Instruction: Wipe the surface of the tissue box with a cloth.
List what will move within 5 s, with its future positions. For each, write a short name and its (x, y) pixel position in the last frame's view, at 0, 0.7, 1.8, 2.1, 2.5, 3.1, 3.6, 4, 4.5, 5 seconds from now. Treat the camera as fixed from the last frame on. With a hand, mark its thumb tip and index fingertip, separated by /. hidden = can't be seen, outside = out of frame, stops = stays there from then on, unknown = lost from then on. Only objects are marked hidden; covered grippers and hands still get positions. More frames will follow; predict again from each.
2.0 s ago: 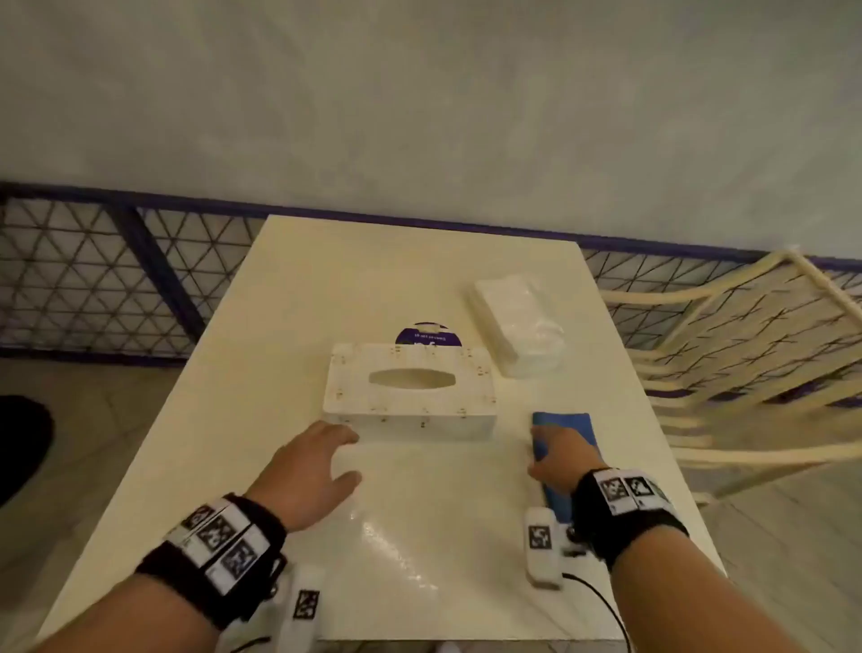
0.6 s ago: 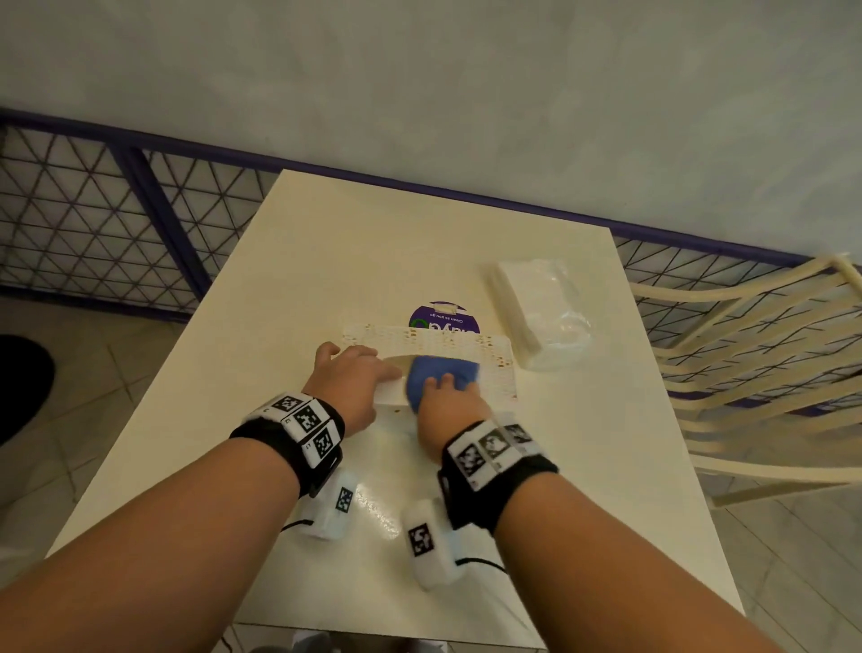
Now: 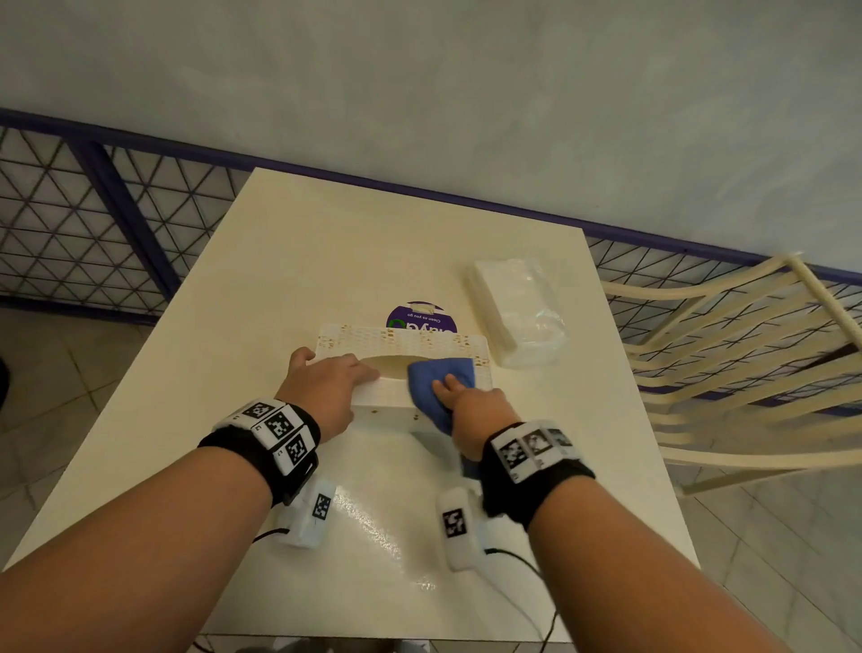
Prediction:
white tissue box cover with oval slot: (401, 374) (402, 373) (402, 403) (412, 401) (429, 398) (422, 405) (426, 404) (422, 405) (420, 427) (400, 408)
blue cloth: (442, 388) (464, 346) (469, 425) (530, 405) (524, 390) (456, 370) (459, 360) (462, 344) (497, 431) (462, 386)
left hand: (349, 401)/(380, 363) (345, 405)/(379, 368) (336, 402)/(376, 384) (421, 409)/(426, 384) (428, 483)/(425, 416) (419, 474)/(404, 389) (420, 475)/(406, 390) (419, 476)/(405, 391) (370, 487)/(397, 397) (410, 444)/(388, 373)
right hand: (452, 429)/(437, 377) (452, 374)/(461, 342) (471, 436)/(454, 417) (535, 375)/(516, 357) (531, 353)/(511, 329) (434, 408)/(455, 365) (438, 390)/(458, 352) (444, 365)/(461, 333) (504, 409)/(499, 420) (446, 410)/(452, 380)

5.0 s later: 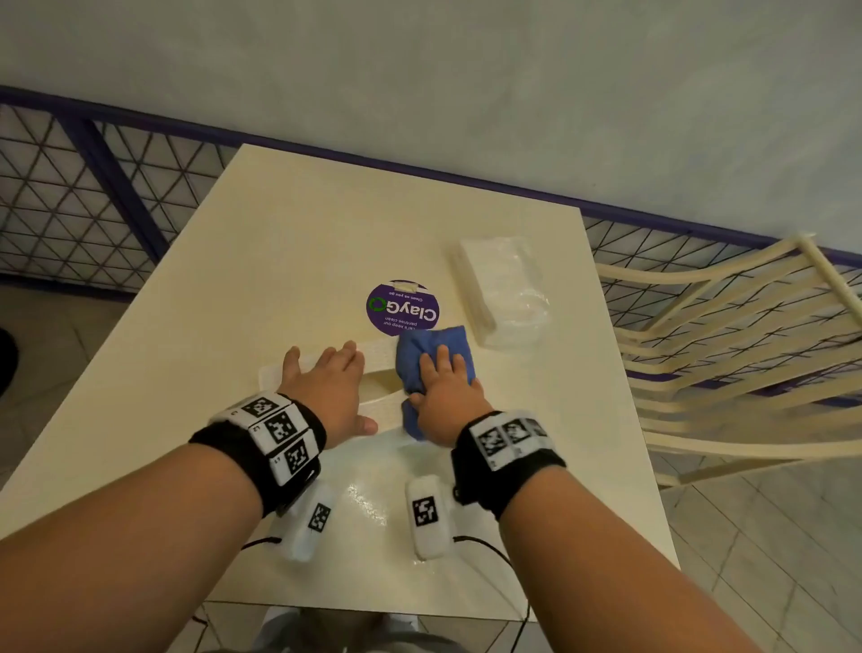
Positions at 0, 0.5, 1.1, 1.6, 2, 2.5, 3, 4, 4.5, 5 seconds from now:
white tissue box cover with oval slot: (369, 384) (367, 385) (369, 384) (367, 405) (385, 408) (401, 392) (394, 396) (325, 343) (351, 328) (336, 330)
blue cloth: (434, 364) (436, 370) (434, 374) (423, 407) (445, 373) (453, 340) (447, 328) (461, 349) (433, 305) (418, 298)
left hand: (377, 420)/(359, 348) (376, 418)/(359, 348) (377, 411)/(358, 353) (367, 438)/(387, 409) (384, 414)/(390, 375) (391, 398)/(411, 363) (388, 396)/(407, 356) (353, 386)/(362, 284) (344, 364)/(347, 285) (357, 361)/(352, 289)
right hand: (415, 386)/(426, 357) (426, 392)/(429, 353) (431, 394)/(433, 359) (413, 397)/(454, 381) (439, 359)/(469, 338) (433, 337)/(469, 306) (420, 339)/(459, 293) (505, 317)/(486, 318) (430, 292)/(447, 262) (404, 297)/(431, 251)

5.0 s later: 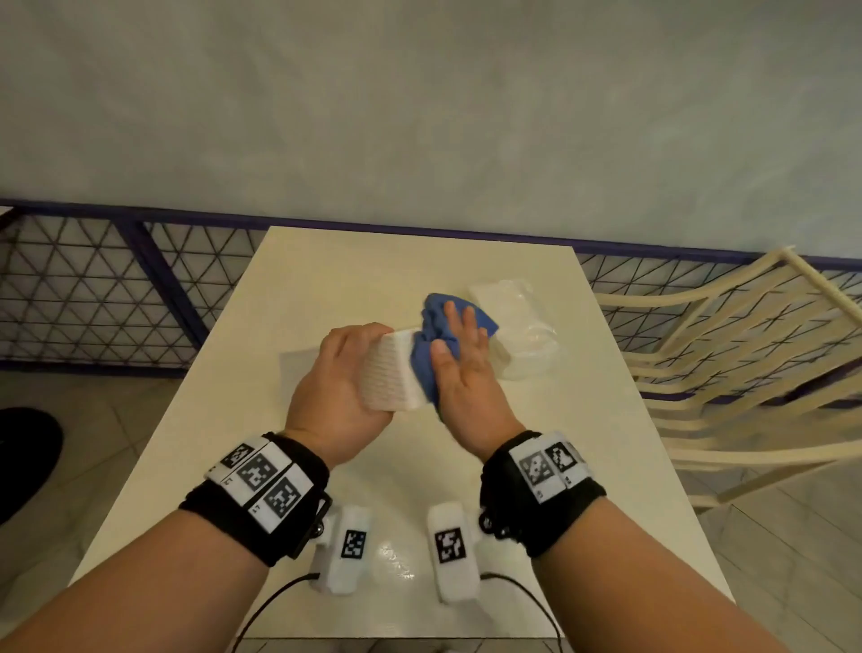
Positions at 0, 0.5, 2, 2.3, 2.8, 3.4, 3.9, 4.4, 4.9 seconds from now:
white tissue box cover with oval slot: (380, 370) (400, 365) (389, 350) (412, 350) (424, 362) (425, 355) (379, 374) (382, 351) (388, 364)
blue cloth: (444, 337) (462, 344) (397, 359) (452, 349) (417, 350) (406, 350) (473, 356) (426, 325) (455, 340)
left hand: (398, 395)/(390, 335) (429, 416)/(401, 330) (405, 392)/(389, 307) (395, 402)/(367, 310) (409, 412)/(389, 331) (401, 402)/(376, 319) (310, 417)/(307, 334) (407, 389)/(397, 327) (390, 407)/(379, 333)
right hand: (434, 337)/(450, 298) (459, 325)/(464, 293) (391, 427)/(402, 299) (441, 349)/(446, 299) (403, 328)/(406, 289) (408, 315)/(411, 283) (470, 405)/(455, 321) (385, 376)/(408, 295) (449, 315)/(447, 301)

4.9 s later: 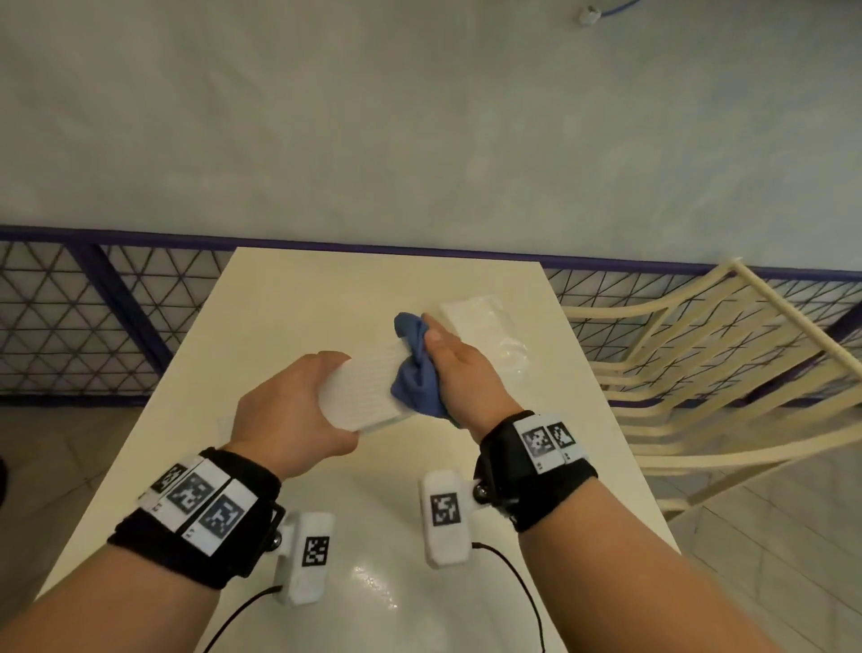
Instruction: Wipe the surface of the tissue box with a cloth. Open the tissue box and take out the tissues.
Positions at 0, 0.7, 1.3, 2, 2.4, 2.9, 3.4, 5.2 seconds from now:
white tissue box cover with oval slot: (357, 390) (356, 379) (371, 396) (350, 437) (356, 432) (345, 429) (345, 427) hidden
blue cloth: (419, 370) (418, 361) (452, 384) (476, 474) (468, 496) stops
left hand: (360, 435)/(347, 359) (342, 431)/(334, 367) (343, 445)/(342, 370) (359, 509)/(379, 445) (366, 521)/(375, 489) (372, 537)/(367, 518) (368, 508)/(373, 494) unknown
right hand: (417, 340)/(415, 325) (420, 328)/(411, 298) (451, 360)/(441, 355) (471, 533)/(469, 499) (435, 455)/(440, 417) (391, 484)/(350, 388) (392, 475)/(348, 384) unknown

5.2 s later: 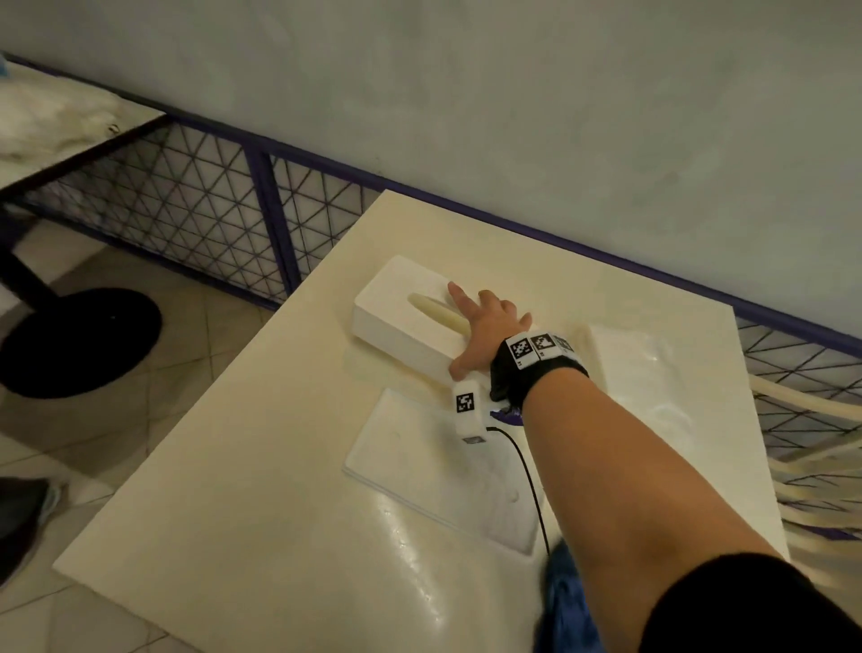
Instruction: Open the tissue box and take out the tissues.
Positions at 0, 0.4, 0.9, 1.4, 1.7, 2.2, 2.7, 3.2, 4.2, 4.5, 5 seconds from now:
clear plastic tissue pack: (641, 384) (641, 384) (559, 396) (392, 420) (171, 452) (129, 536) (106, 547) (115, 543) (131, 542) (112, 547) (126, 540)

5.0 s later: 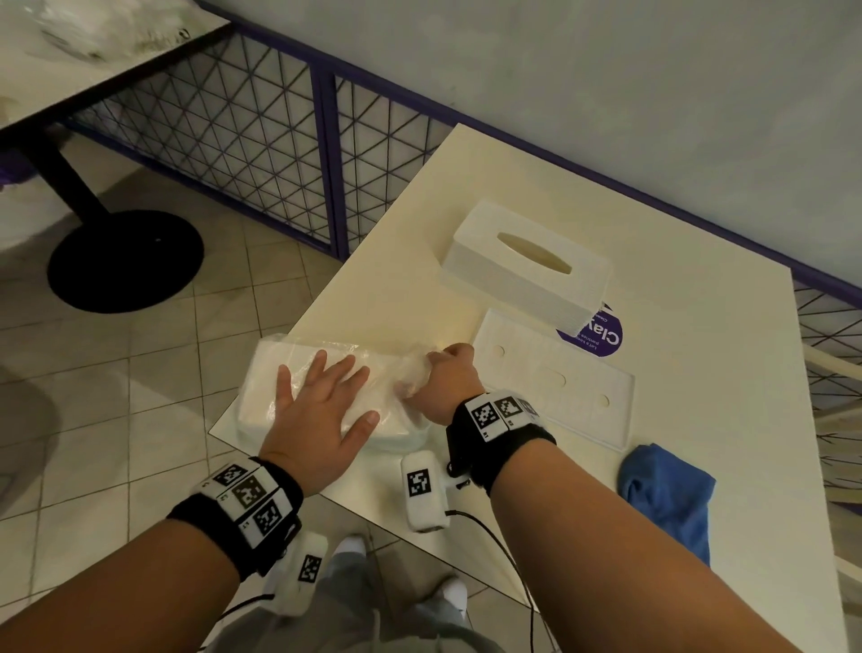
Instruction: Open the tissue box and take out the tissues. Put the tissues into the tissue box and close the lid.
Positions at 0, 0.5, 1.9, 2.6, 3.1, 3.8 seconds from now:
clear plastic tissue pack: (333, 397) (335, 397) (441, 405) (441, 405) (441, 405) (432, 381)
stack of white tissues: hidden hidden (625, 455) (562, 447) (582, 363) (574, 375)
left hand: (373, 413)/(365, 369) (377, 406)/(363, 358) (548, 413)/(540, 381) (496, 446)/(500, 410) (539, 333)/(515, 318) (410, 346)/(406, 324)
right hand: (398, 384)/(424, 367) (404, 373)/(425, 372) (689, 451)/(679, 423) (589, 509)/(611, 460) (623, 389)/(636, 382) (499, 389)/(486, 381)

